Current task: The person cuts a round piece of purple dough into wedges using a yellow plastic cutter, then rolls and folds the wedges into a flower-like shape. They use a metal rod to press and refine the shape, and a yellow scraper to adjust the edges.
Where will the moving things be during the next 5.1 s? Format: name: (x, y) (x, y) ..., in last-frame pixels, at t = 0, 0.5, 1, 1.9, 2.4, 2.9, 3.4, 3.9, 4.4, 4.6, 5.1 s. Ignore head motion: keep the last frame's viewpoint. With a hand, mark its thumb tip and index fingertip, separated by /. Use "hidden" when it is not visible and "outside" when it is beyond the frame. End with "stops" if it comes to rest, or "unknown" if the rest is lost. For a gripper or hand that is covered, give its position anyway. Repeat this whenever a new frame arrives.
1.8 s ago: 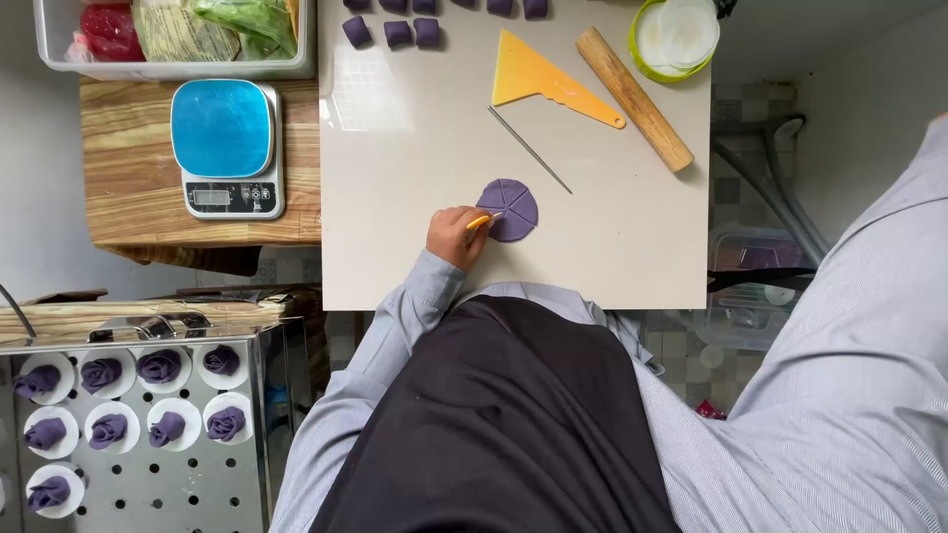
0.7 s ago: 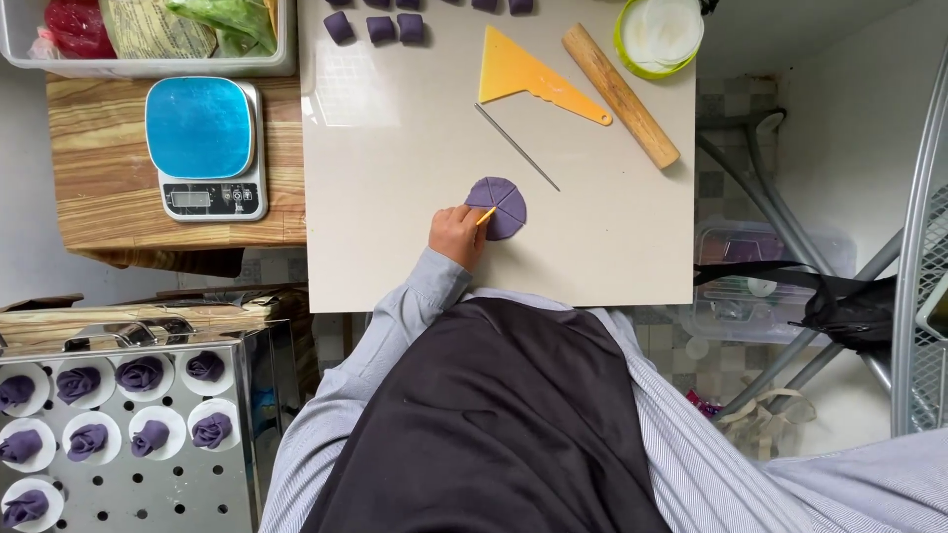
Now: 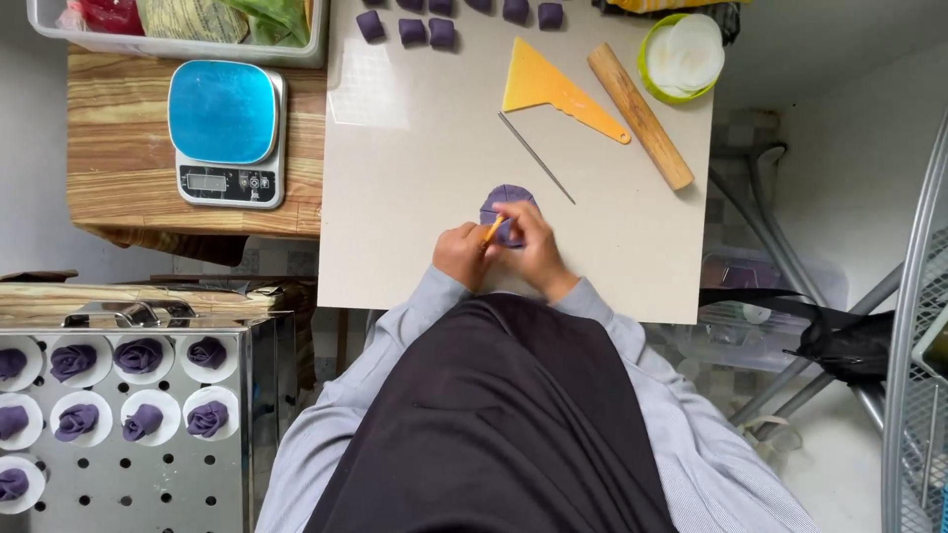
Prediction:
small yellow plastic cutter: (493, 230) (536, 238) (529, 237) (572, 241) (592, 205) (597, 213) stops
left hand: (496, 242)/(491, 234) (515, 262)/(490, 220) (512, 260)/(489, 218) (499, 245)/(482, 212) (496, 205)/(495, 195) (500, 198)/(496, 197) (496, 201)/(493, 201) (499, 203)/(496, 201) (494, 206)/(493, 201) stops
right hand: (486, 254)/(497, 209) (528, 241)/(527, 226) (519, 245)/(521, 225) (572, 252)/(568, 238) (594, 221)/(601, 194) (505, 196)/(504, 191) (507, 195)/(507, 191) (503, 197)/(509, 198) (503, 199)/(510, 198) (504, 199)/(497, 180) (502, 201)/(506, 199)

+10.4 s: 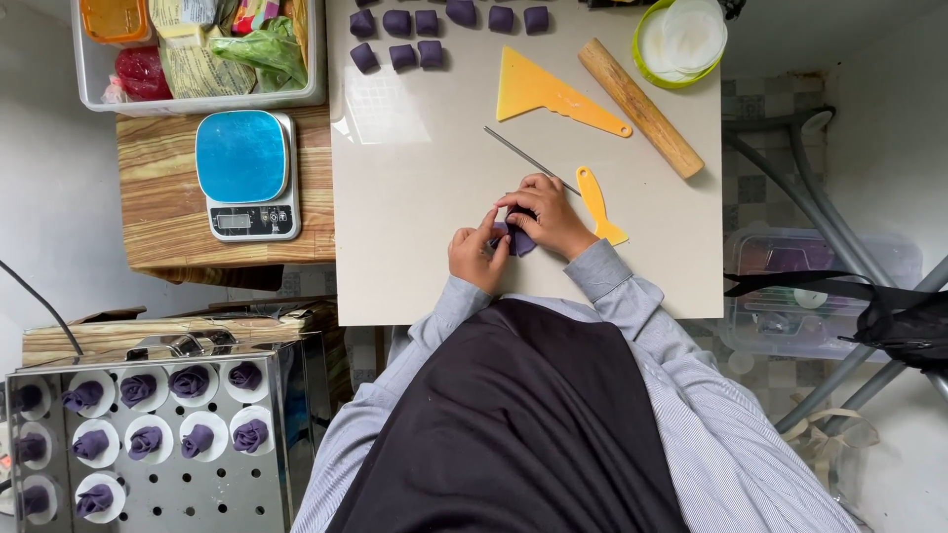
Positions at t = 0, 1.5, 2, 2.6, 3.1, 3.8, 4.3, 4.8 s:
left hand: (507, 239)/(495, 208) (506, 231)/(502, 216) (515, 215)/(515, 208) (510, 216)/(509, 213) (505, 240)/(507, 211) (506, 228)/(503, 201) (504, 228)/(504, 201) (497, 233)/(496, 210)
right hand: (504, 218)/(500, 205) (513, 241)/(525, 231) (522, 232)/(523, 235) (525, 228)/(523, 213) (516, 214)/(526, 218) (519, 220)/(524, 218) (522, 216)/(526, 217) (523, 256)/(529, 243)

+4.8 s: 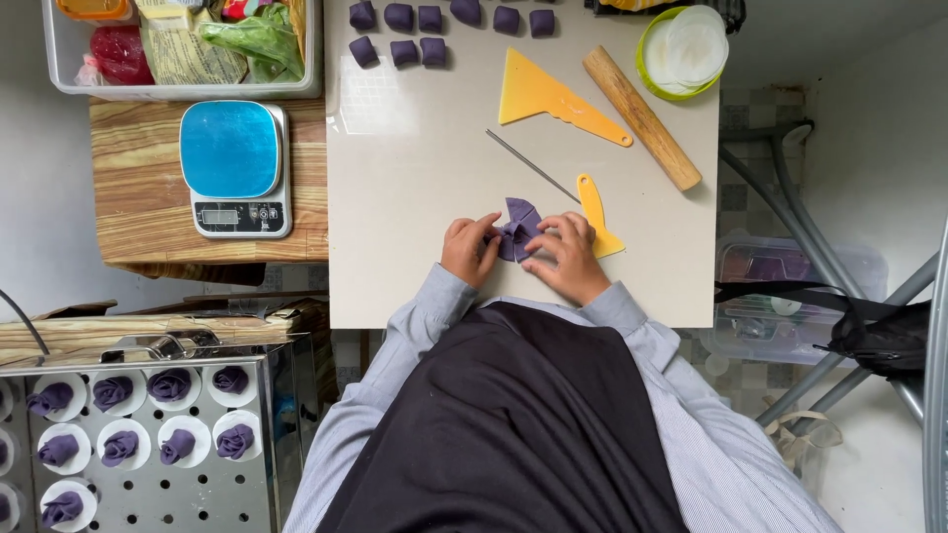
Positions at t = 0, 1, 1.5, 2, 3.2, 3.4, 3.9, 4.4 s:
small yellow plastic cutter: (595, 216) (595, 216) (595, 216) (589, 220) (552, 280) (547, 277) (534, 279) (527, 276)
left hand: (498, 238)/(498, 215) (521, 258)/(513, 256) (523, 257)/(515, 252) (527, 260)/(519, 252) (522, 258)/(518, 248) (523, 256)/(518, 250) (521, 249)/(518, 248) (514, 251)/(514, 248)
right hand: (524, 262)/(530, 249) (520, 251)/(526, 248) (523, 250)/(529, 247) (594, 237)/(605, 205) (544, 286)/(549, 284) (539, 280)/(544, 280) (527, 276)/(531, 278) (520, 277)/(525, 277)

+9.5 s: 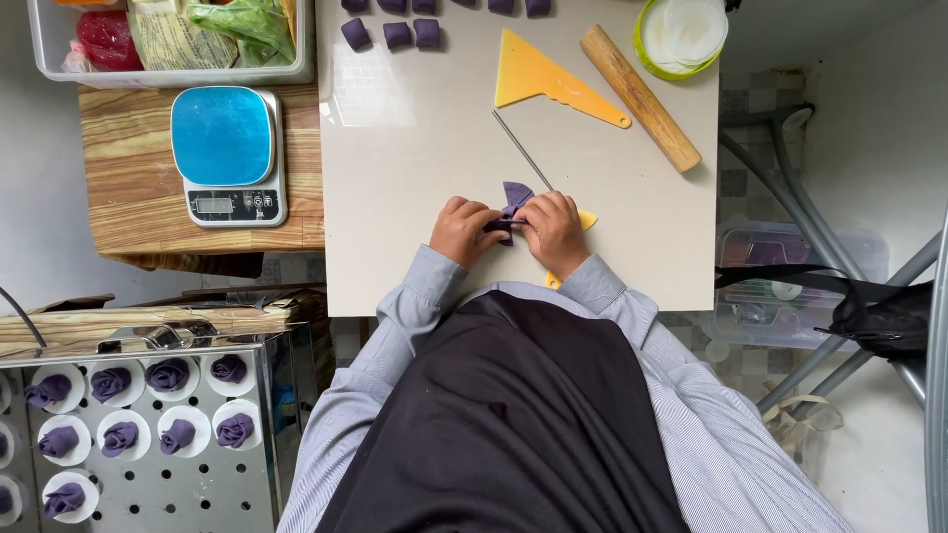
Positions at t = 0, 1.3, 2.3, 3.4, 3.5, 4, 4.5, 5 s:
left hand: (506, 231)/(499, 216) (492, 217)/(486, 216) (495, 221)/(492, 217) (494, 218)/(493, 212) (494, 216)/(493, 211) (497, 220)/(497, 211) (502, 224)/(502, 209) (510, 240)/(510, 224)

